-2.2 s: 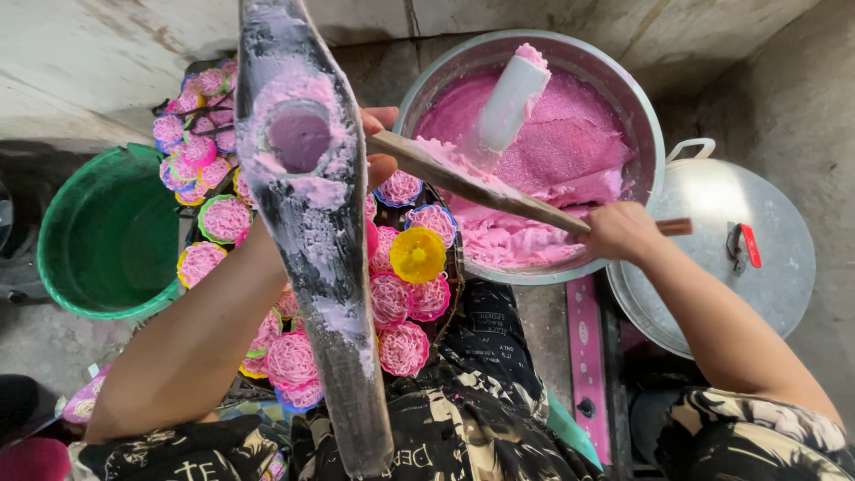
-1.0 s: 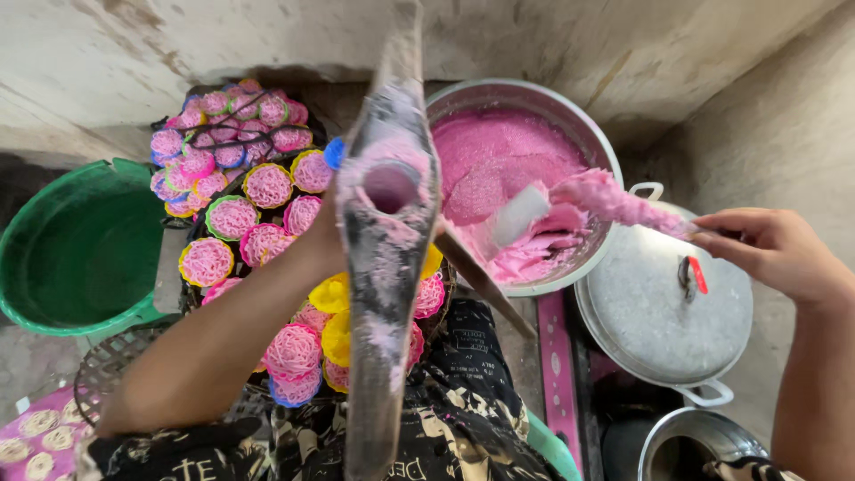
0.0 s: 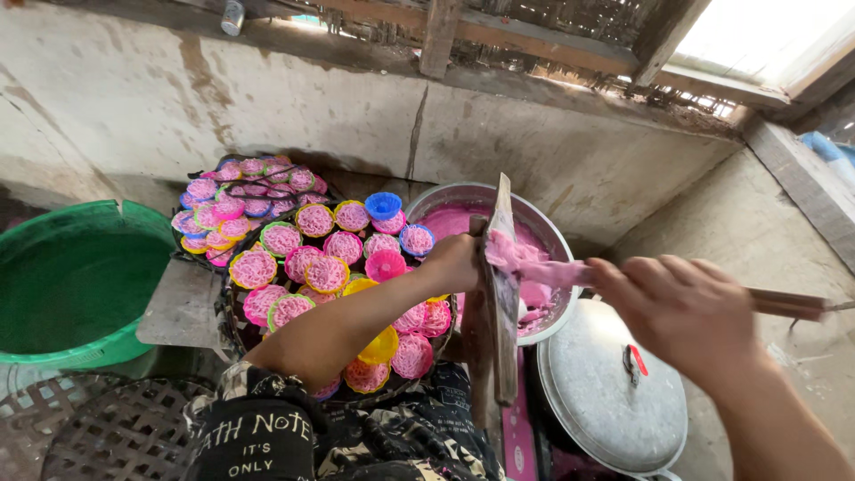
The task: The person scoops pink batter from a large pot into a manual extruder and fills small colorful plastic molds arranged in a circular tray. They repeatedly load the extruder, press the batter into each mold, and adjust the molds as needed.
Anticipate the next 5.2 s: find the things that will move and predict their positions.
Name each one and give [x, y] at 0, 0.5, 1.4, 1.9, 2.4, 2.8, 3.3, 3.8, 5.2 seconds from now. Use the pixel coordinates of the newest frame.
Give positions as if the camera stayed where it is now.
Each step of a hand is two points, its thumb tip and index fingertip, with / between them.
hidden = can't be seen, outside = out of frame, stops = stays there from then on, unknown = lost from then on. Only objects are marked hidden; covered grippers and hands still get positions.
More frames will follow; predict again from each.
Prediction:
wooden extruder half with metal barrel: [502, 271] [488, 251] [497, 266] [495, 251] [482, 243] [482, 244] [461, 232] [397, 187] [381, 262]
wooden extruder half with white plunger: [476, 327] [506, 317] [471, 321] [484, 322] [472, 318] [464, 314] [476, 319] [484, 286] [420, 241]
long wooden-handled batter spatula: [628, 282] [637, 268] [621, 291] [561, 291] [549, 312] [543, 301] [551, 319] hidden [530, 360]
left hand: [482, 266]/[482, 257] [480, 257]/[479, 246] [481, 266]/[485, 255] [486, 252]/[486, 238] [478, 250]/[474, 241] [476, 254]/[473, 244] [463, 240]/[467, 219] [440, 234]/[448, 210] [390, 278]/[383, 255]
right hand: [612, 287]/[601, 262] [647, 285]/[650, 260] [600, 285]/[588, 265] [568, 308]/[571, 292] [555, 316]/[568, 303] [547, 317]/[558, 307] [561, 326]/[564, 311] [559, 293]/[484, 288] [429, 324]/[437, 239]

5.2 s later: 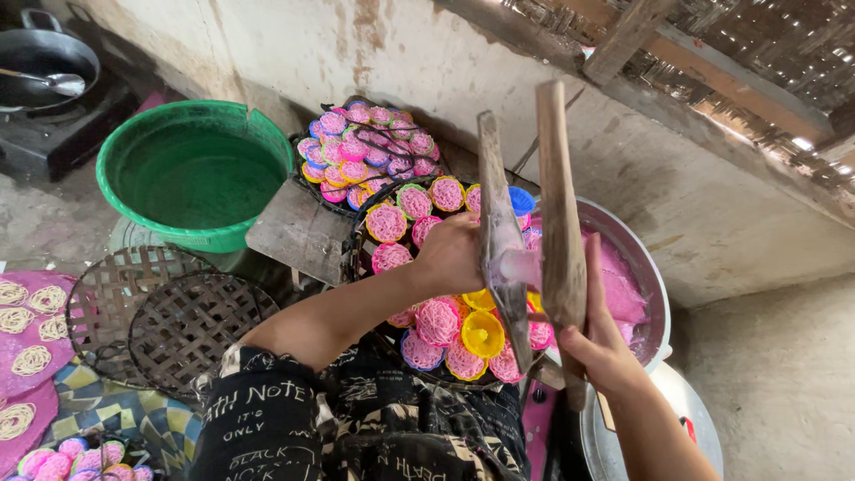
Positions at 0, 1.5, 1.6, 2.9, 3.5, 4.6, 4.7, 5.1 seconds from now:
wooden extruder half with metal barrel: [502, 257] [543, 278] [545, 286] [547, 332] [532, 316] [533, 315] [533, 313] [553, 310]
wooden extruder half with white plunger: [561, 254] [584, 269] [584, 277] [583, 319] [562, 307] [564, 304] [566, 301] [592, 296]
left hand: [497, 273]/[496, 248] [468, 100]/[520, 108] [467, 109]/[517, 119] [467, 150]/[533, 147] [454, 141]/[508, 158] [479, 321]/[503, 298] [478, 331]/[494, 311] [485, 328]/[494, 271]
right hand: [551, 340]/[573, 255] [636, 330]/[598, 349] [634, 339]/[598, 358] [649, 382]/[611, 415] [618, 365]/[602, 386] [608, 386]/[569, 380] [609, 385]/[569, 378] [628, 385]/[579, 376]

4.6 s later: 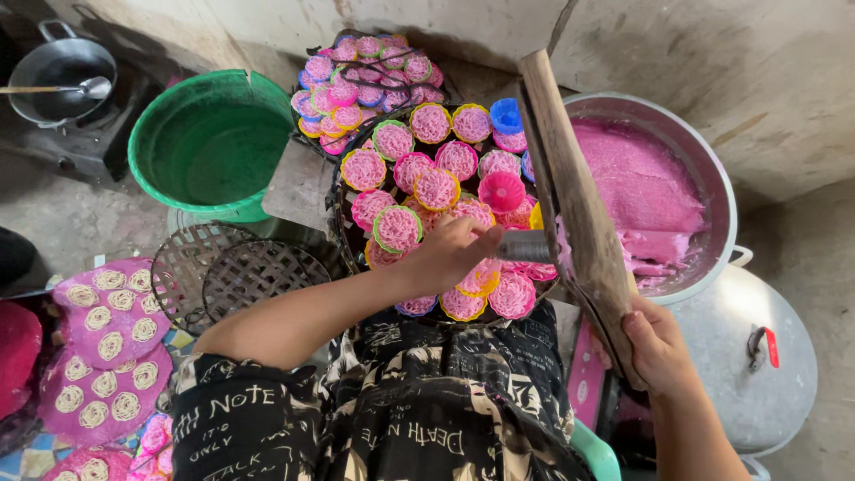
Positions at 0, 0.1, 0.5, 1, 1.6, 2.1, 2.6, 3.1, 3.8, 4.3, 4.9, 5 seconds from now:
wooden extruder half with metal barrel: [550, 243] [550, 242] [569, 236] [658, 202] [554, 264] [443, 177] [357, 115] [392, 114] [432, 111] [450, 124] [437, 140] [435, 140]
wooden extruder half with white plunger: [585, 227] [587, 223] [614, 214] [712, 194] [710, 310] [661, 217] [524, 169] [547, 175] [573, 174] [591, 187] [588, 194] [588, 195]
long wooden-handled batter spatula: [635, 320] [635, 320] [635, 320] [635, 320] [635, 320] [635, 320] [652, 295] [704, 259] [630, 263] [667, 264] [633, 275] [638, 278]
left hand: [490, 258]/[506, 232] [486, 269]/[498, 247] [483, 268]/[485, 206] [617, 214]/[614, 202] [513, 259]/[523, 249] [504, 212]/[509, 170] [407, 152]/[399, 126] [437, 155]/[426, 127] [480, 151]/[469, 123] [501, 170]/[493, 138] [493, 181]/[489, 148] [495, 184]/[489, 150]
right hand: [636, 313]/[596, 308] [637, 311]/[596, 306] [657, 311]/[605, 303] [700, 149]/[775, 68] [726, 288]/[764, 252] [783, 292]/[814, 257] [646, 316]/[646, 289] [727, 261]/[728, 272] [630, 261]/[640, 271] [671, 266]/[676, 269] [630, 282]/[637, 280] [638, 285]/[644, 281]

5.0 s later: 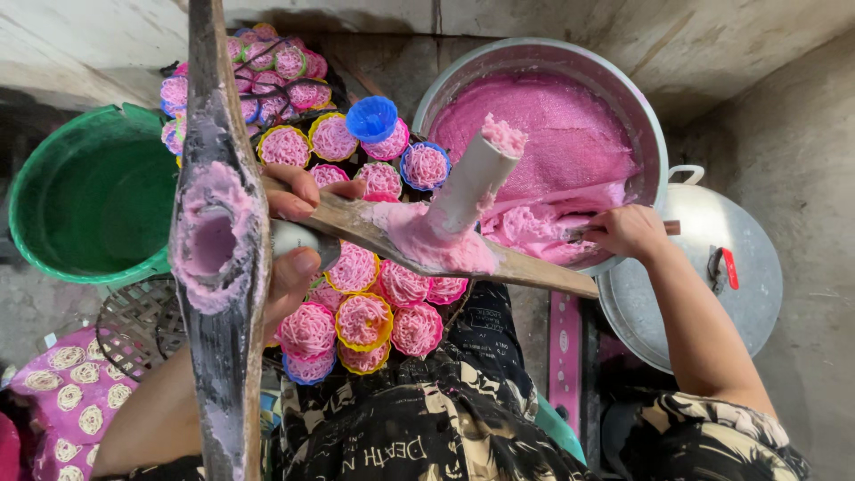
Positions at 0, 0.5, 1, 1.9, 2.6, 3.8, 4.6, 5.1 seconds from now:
wooden extruder half with metal barrel: [216, 240] [411, 220] [536, 261] [528, 229] [520, 226] [525, 189] [505, 164] [516, 186]
wooden extruder half with white plunger: [441, 238] [483, 296] [496, 300] [495, 281] [487, 285] [495, 253] [548, 223] [546, 235]
long wooden-handled batter spatula: [588, 230] [688, 199] [765, 225] [747, 265] [655, 305] [841, 287] [726, 223] [659, 245]
left hand: [319, 262]/[304, 219] [443, 262]/[443, 223] [525, 272]/[532, 237] [515, 238]/[505, 212] [503, 233]/[499, 210] [513, 216]/[498, 183] [504, 168]/[506, 142] [505, 192]/[503, 173]
right hand: [589, 238]/[595, 231] [719, 226]/[699, 210] [766, 264]/[767, 202] [773, 300]/[799, 267] [640, 301]/[607, 278] [819, 304]/outside [733, 268]/[749, 237] [656, 272]/[680, 252]

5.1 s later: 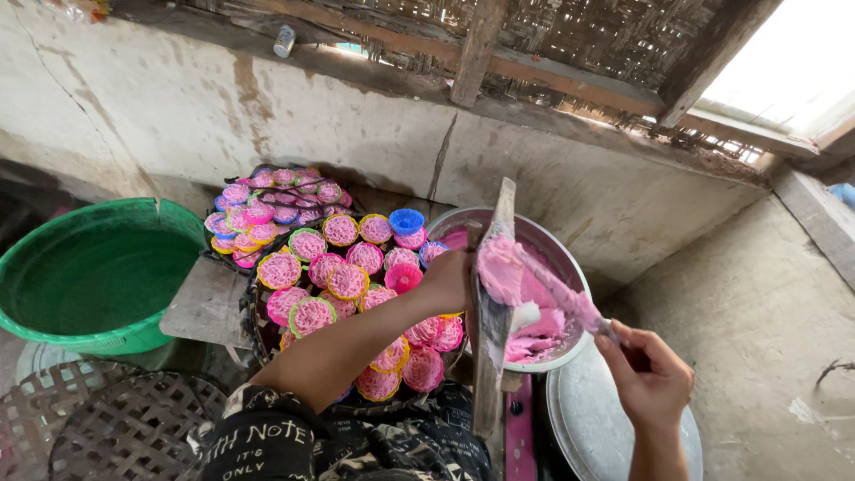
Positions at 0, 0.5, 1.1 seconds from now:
wooden extruder half with white plunger: [516, 323] [502, 328] [484, 352]
long wooden-handled batter spatula: [594, 321] [582, 302] [576, 302]
right hand: [596, 336]/[608, 322] [576, 323]/[592, 311] [576, 329]/[584, 315]

